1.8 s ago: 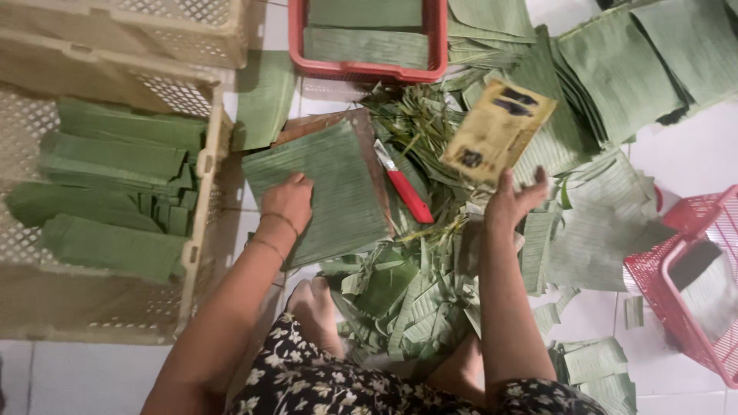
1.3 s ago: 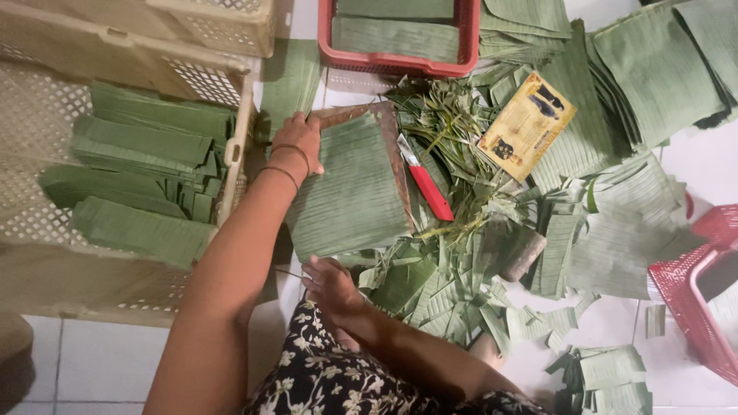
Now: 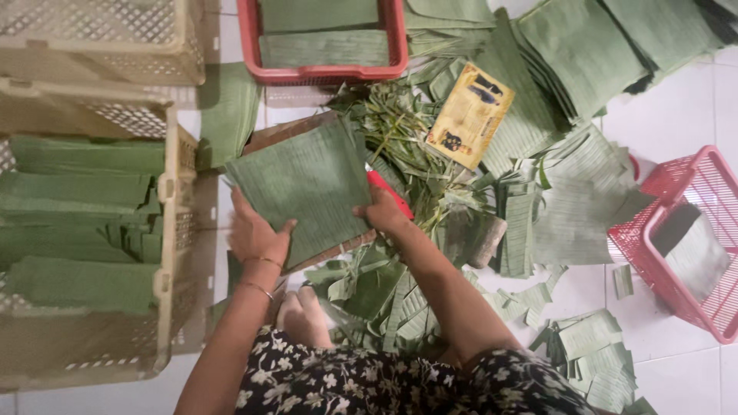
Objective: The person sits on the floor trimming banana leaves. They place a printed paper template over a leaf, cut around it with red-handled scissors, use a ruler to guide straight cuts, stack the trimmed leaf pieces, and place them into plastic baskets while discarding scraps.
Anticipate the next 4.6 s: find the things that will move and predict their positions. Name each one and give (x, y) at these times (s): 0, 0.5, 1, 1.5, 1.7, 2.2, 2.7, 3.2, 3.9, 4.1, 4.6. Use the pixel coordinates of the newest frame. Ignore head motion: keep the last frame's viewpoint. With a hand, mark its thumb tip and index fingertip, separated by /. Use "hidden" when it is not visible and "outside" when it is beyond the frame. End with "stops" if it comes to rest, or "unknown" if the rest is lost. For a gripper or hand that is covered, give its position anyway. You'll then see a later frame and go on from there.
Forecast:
red-handled knife: (387, 190) (387, 190) (387, 190) (387, 190) (387, 190) (387, 190) (387, 190) (416, 180) (363, 166) (355, 155) (354, 154)
metal ruler: hidden hidden (541, 160) (344, 163) (345, 174) (352, 199) stops
left hand: (294, 224)/(244, 193) (299, 223)/(328, 194) (336, 239)/(343, 192) (336, 216)/(319, 167) (336, 218)/(327, 168) (351, 238)/(336, 179) (354, 237)/(337, 175) stops
right hand: (356, 209)/(358, 186) (455, 219)/(474, 212) (588, 217)/(592, 210) (376, 246)/(380, 251) (370, 251)/(376, 260) (398, 205)/(407, 198) (399, 185)/(410, 178) (416, 197)/(422, 189) (362, 180)/(371, 175) (353, 167)/(364, 164) (352, 163)/(365, 160)

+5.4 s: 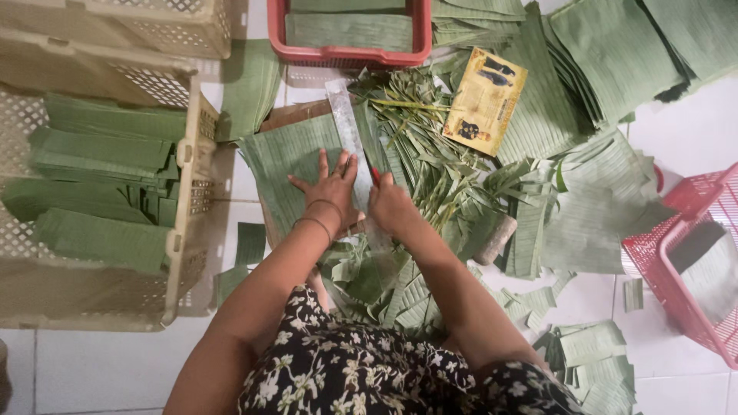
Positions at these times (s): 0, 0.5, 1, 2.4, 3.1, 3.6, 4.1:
red-handled knife: (375, 173) (395, 245) (370, 140) (395, 173) (386, 218) (357, 231) (348, 133)
metal ruler: (362, 181) (362, 181) (362, 181) (362, 181) (363, 187) (332, 205) (334, 208)
left hand: (358, 217)/(354, 157) (361, 218)/(353, 155) (362, 218)/(354, 158) (358, 220)/(354, 158) (364, 212)/(346, 144) (328, 209)/(326, 169) (336, 229)/(323, 170)
right hand: (373, 186)/(384, 182) (398, 267)/(400, 258) (366, 152)/(382, 146) (394, 182)/(399, 180) (377, 237)/(381, 220) (358, 248)/(363, 234) (351, 155)/(354, 139)

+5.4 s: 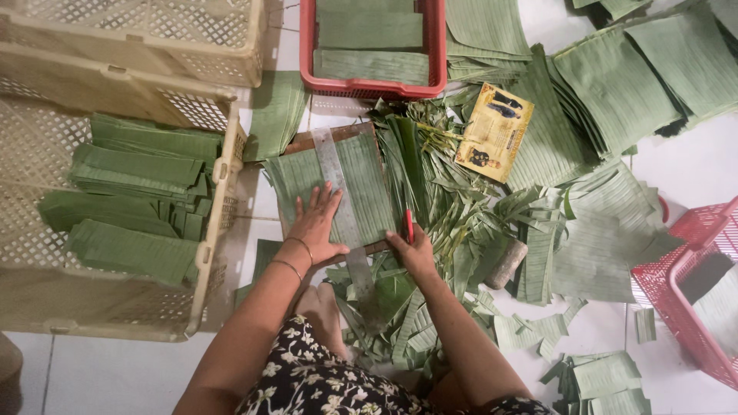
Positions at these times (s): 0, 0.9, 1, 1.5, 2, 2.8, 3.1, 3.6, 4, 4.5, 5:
red-handled knife: (409, 224) (408, 209) (408, 209) (407, 210) (408, 210) (407, 211) (407, 209) (365, 184) (383, 159) (392, 158) (429, 152)
left hand: (347, 252)/(339, 191) (347, 254)/(354, 201) (347, 254)/(354, 201) (347, 254)/(354, 202) (346, 253)/(342, 190) stops
right hand: (391, 232)/(401, 234) (390, 217)/(399, 222) (390, 217)/(401, 222) (389, 217)/(400, 226) (389, 217)/(401, 227) (388, 217)/(400, 227) (394, 214)/(404, 224) (362, 193)/(372, 186) (379, 164)/(381, 162) (387, 167)/(383, 172) (422, 154)/(418, 162)

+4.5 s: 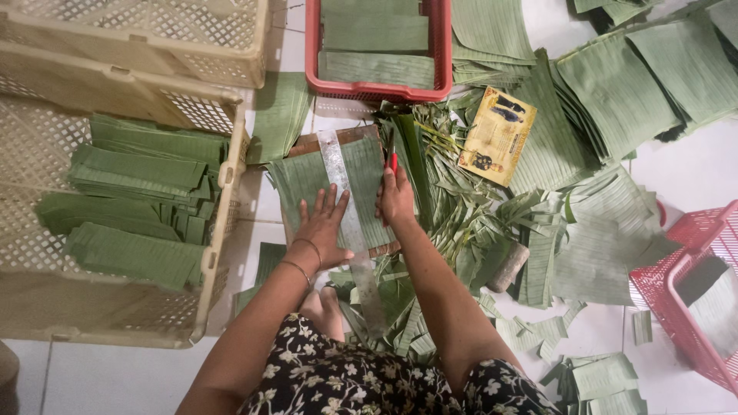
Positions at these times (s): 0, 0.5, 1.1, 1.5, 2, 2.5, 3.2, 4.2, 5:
red-handled knife: (393, 160) (431, 154) (397, 151) (359, 180) (359, 175) (354, 178) (361, 208) (383, 227) (357, 176)
right hand: (388, 169)/(385, 174) (424, 157)/(420, 164) (394, 160)/(400, 157) (355, 192)/(367, 189) (355, 188)/(366, 186) (348, 191)/(362, 188) (360, 221)/(371, 215) (383, 244)/(393, 237) (350, 192)/(357, 193)

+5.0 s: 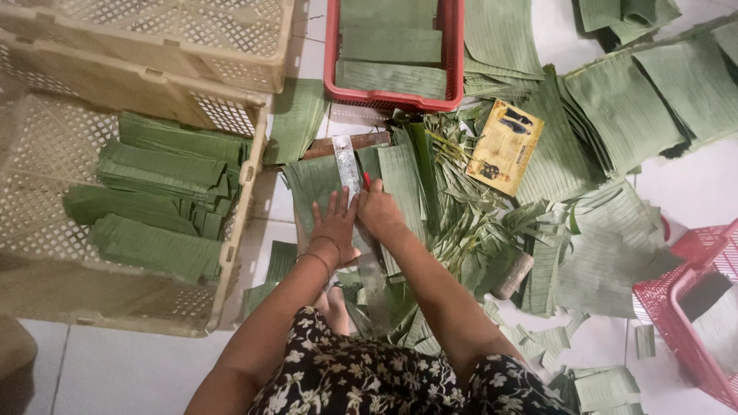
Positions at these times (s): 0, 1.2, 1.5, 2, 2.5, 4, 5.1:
narrow stack of cut banana leaf pieces: (398, 202) (398, 202) (398, 202) (391, 206) (385, 207) (373, 129) (386, 29)
red-handled knife: (367, 181) (371, 214) (389, 285) (404, 330) stops
left hand: (356, 254)/(355, 194) (354, 252)/(354, 192) (355, 249)/(355, 192) (354, 251)/(354, 192) (355, 255)/(352, 195) (350, 262)/(349, 204) (361, 297)/(349, 244)
right hand: (359, 196)/(366, 198) (368, 227)/(378, 222) (389, 298)/(395, 293) (409, 219)/(424, 207) (379, 212)/(407, 196) (406, 180)/(409, 146) (406, 43)/(394, 28)

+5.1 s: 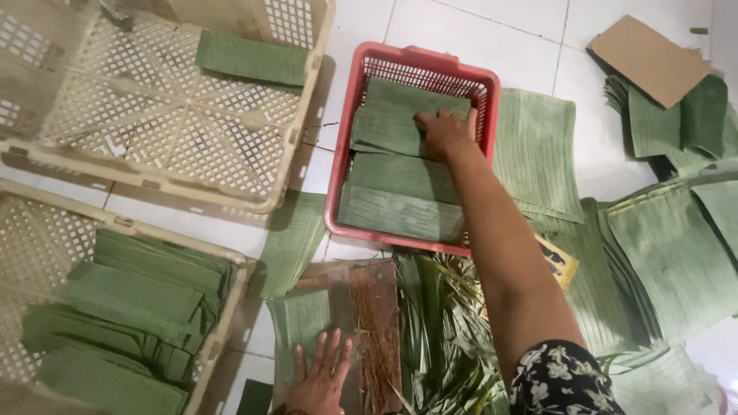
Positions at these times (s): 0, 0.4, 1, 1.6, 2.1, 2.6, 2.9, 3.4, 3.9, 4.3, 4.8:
large stack of banana leaf sheets: (308, 344) (308, 344) (308, 344) (312, 326) (314, 325) (317, 323) (344, 304) (353, 293) (354, 289) (352, 301) (354, 299)
metal ruler: (344, 363) (344, 363) (343, 348) (501, 342) (501, 342) (501, 342) (501, 342) (500, 332) (541, 302) (444, 301) (350, 327)
left hand: (346, 411)/(342, 343) (335, 398)/(340, 325) (334, 355)/(343, 284) (341, 365)/(346, 294) (342, 373)/(339, 301) (334, 368)/(337, 304) (358, 347)/(371, 297) (367, 335)/(382, 290) (370, 329)/(381, 285) (344, 296)/(319, 253) (354, 313)/(356, 270)
right hand: (429, 137)/(419, 119) (435, 145)/(434, 113) (352, 400)/(366, 367) (356, 320)/(363, 311) (342, 321)/(365, 307) (356, 324)/(356, 309) (378, 309)/(381, 297) (461, 352)/(490, 351) (495, 370)/(500, 361) (430, 378)/(431, 362) (359, 390)/(357, 400)

